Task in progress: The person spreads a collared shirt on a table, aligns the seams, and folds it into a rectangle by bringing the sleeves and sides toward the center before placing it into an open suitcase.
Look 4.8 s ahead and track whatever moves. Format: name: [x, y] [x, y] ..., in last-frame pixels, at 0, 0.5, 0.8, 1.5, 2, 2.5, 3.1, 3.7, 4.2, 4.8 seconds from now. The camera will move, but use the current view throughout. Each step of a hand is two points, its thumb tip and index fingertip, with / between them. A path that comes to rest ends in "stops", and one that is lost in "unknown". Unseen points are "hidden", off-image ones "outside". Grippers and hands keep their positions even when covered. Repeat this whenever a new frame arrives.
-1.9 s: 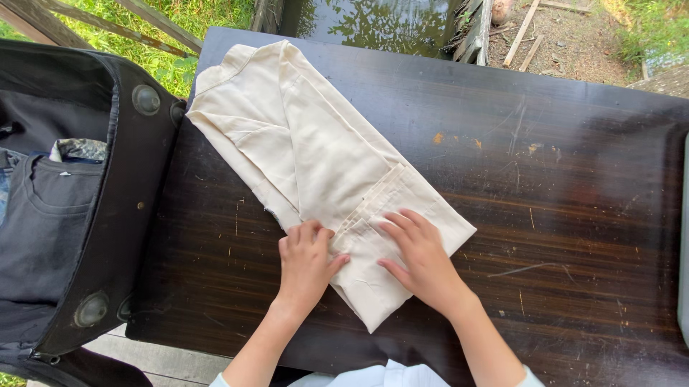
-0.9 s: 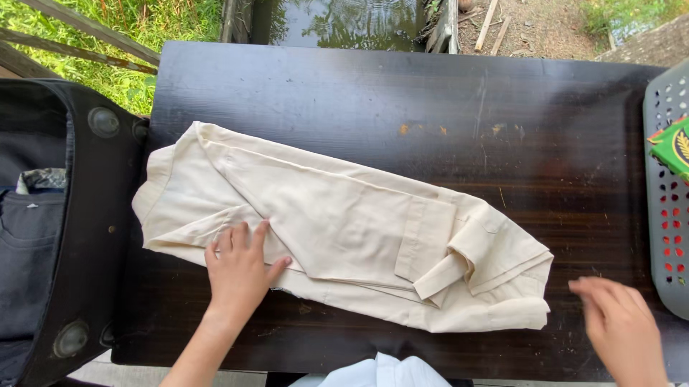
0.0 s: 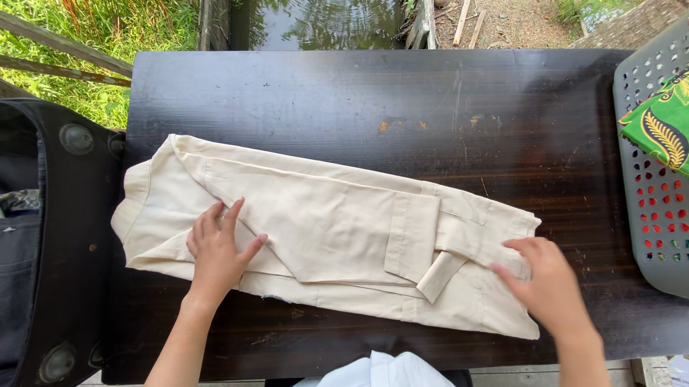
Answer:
cream collared shirt: [326, 234] [328, 237] [333, 219] [342, 212] [338, 211] [338, 216] [331, 209] [338, 205] [336, 207] [332, 208]
left hand: [267, 242]/[246, 204] [269, 193]/[274, 185] [295, 115]/[287, 102] [275, 215]/[265, 207] [228, 224]/[208, 199] [154, 257]/[141, 249] [154, 242]/[151, 227] [213, 254]/[177, 216] [203, 233]/[203, 216] [188, 236]/[185, 229]
right hand: [501, 264]/[509, 243] [500, 223]/[491, 215] [491, 185]/[500, 173] [454, 250]/[470, 245] [506, 252]/[520, 250] [524, 281]/[532, 276] [518, 255]/[524, 247] [473, 288]/[490, 254] [456, 273]/[449, 248] [494, 276]/[477, 262]

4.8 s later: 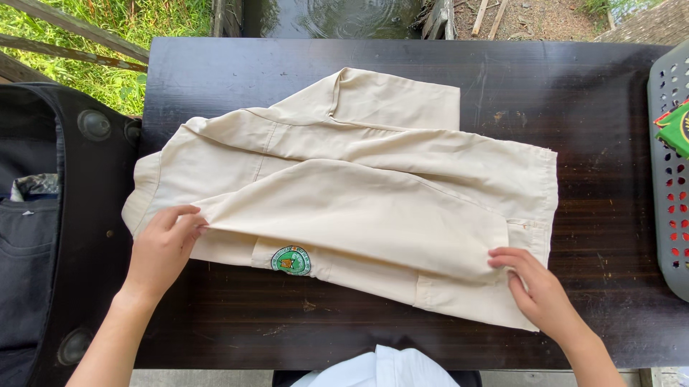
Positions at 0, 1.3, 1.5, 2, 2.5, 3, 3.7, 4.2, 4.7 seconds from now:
cream collared shirt: [347, 204] [340, 213] [337, 222] [339, 216] [338, 231] [343, 230] [345, 223] [339, 222] [346, 226]
left hand: [203, 229]/[201, 222] [231, 152]/[230, 140] [230, 182]/[235, 167] [209, 166]/[218, 156] [230, 157]/[216, 144] [181, 163]/[182, 156] [227, 169]/[244, 162] [225, 151]/[229, 148] [201, 134]/[192, 129]
right hand: [509, 277]/[492, 262] [515, 236]/[516, 215] [460, 168]/[468, 150] [430, 235]/[420, 223] [520, 250]/[502, 228] [556, 243]/[550, 237] [375, 306]/[360, 297] [530, 288]/[513, 274] [495, 268]/[481, 254]

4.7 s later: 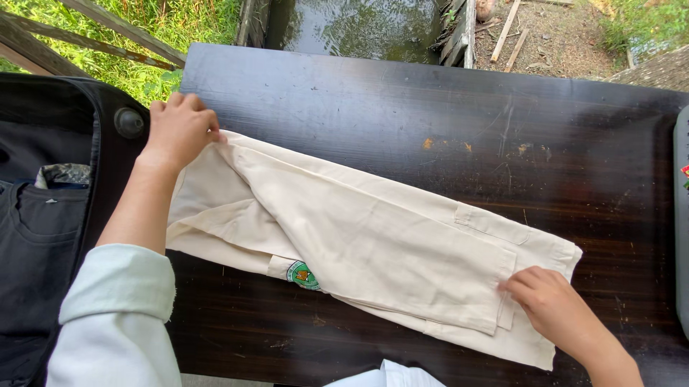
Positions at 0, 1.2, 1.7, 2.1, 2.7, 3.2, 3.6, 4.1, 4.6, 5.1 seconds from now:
cream collared shirt: [361, 242] [361, 241] [366, 245] [362, 247] [365, 251] [360, 251] [364, 251] [366, 256] [362, 242] [359, 238]
left hand: [222, 136]/[214, 131] [262, 201]/[280, 186] [250, 214]/[259, 203] [227, 207]/[247, 182] [209, 161]/[218, 160] [219, 163]/[217, 159] [207, 184]/[205, 152] [273, 223]/[271, 202] [256, 214]/[260, 194] [263, 189]/[259, 183]
right hand: [512, 299]/[497, 282] [528, 281]/[529, 263] [551, 288]/[546, 274] [487, 291]/[503, 253] [500, 370]/[493, 356] [485, 310]/[487, 282] [525, 300]/[526, 289] [431, 372]/[434, 331] [512, 334]/[516, 330] [473, 275]/[493, 258]

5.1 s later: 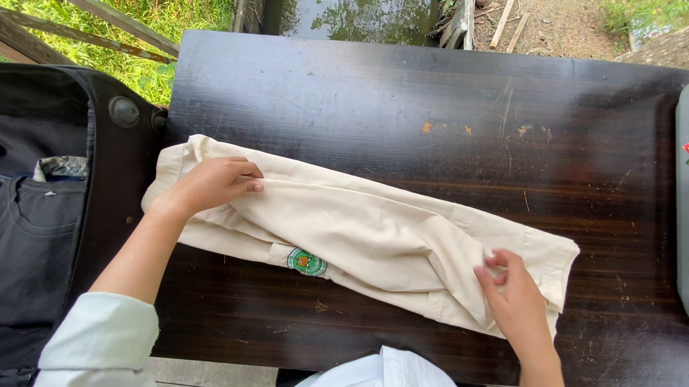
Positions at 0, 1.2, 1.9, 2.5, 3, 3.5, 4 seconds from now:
cream collared shirt: [357, 234] [360, 241] [361, 243] [366, 246] [365, 218] [357, 218] [335, 199]
left hand: [261, 186]/[257, 180] [243, 187]/[218, 161] [303, 228]/[287, 191] [325, 231]/[302, 194] [333, 181]/[331, 143] [461, 373]/[485, 347] [378, 293]/[396, 276]
right hand: [472, 271]/[493, 254] [510, 267]/[522, 263] [473, 278]/[479, 248] [443, 270]/[450, 232] [432, 303]/[445, 262] [491, 277]/[500, 264] [461, 241]/[455, 241]

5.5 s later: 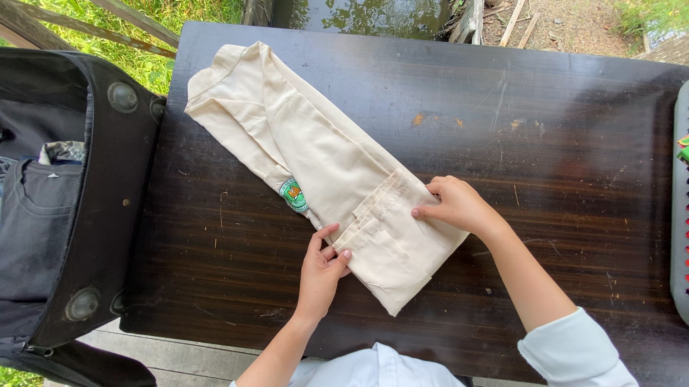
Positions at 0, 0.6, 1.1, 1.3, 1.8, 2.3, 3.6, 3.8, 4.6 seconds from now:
cream collared shirt: [328, 181] [334, 182] [362, 205] [364, 215] [359, 245] [357, 231] [371, 220] [370, 216] [375, 214]
left hand: [349, 252]/[339, 226] [380, 260]/[376, 231] [330, 182]/[334, 149] [313, 201]/[312, 166] [261, 227]/[266, 216] [281, 155]/[271, 140] [279, 231]/[270, 198] [277, 226]/[268, 211] [266, 240]/[271, 238]
right hand: [412, 215]/[421, 203] [415, 208]/[406, 185] [526, 309]/[512, 302] [561, 278]/[543, 268] [512, 273]/[499, 258] [475, 256]/[482, 228] [519, 245]/[536, 217] [509, 267]/[542, 235] [420, 253]/[415, 197]

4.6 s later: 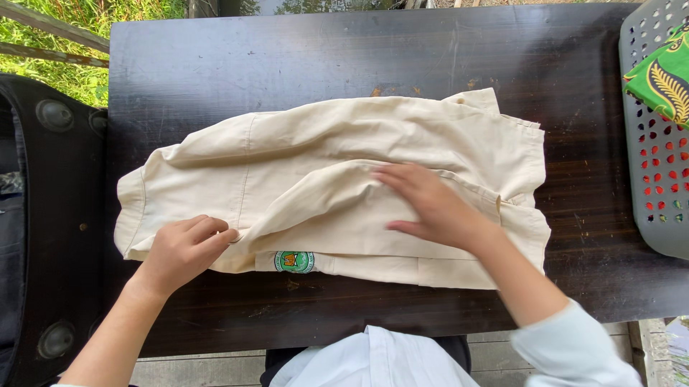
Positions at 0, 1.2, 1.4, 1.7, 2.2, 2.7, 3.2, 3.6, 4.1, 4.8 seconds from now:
cream collared shirt: [339, 196] [331, 156] [327, 159] [329, 155] [328, 141] [333, 140] [330, 154] [331, 152] [332, 141] [324, 151]
left hand: [228, 236]/[232, 234] [237, 175]/[233, 141] [226, 256]/[223, 208] [197, 234]/[194, 232] [183, 199]/[170, 188] [152, 216]/[142, 209] [137, 233]/[135, 211] [226, 226]/[214, 192] [264, 139]/[266, 111] [212, 90]/[202, 75]
right hand: [388, 228]/[375, 172] [447, 159]/[458, 119] [462, 261]/[459, 211] [514, 255]/[503, 235] [490, 176]/[502, 172] [522, 180]/[521, 171] [512, 215]/[539, 184] [438, 215]/[442, 178] [434, 129]/[431, 105] [466, 77]/[471, 62]

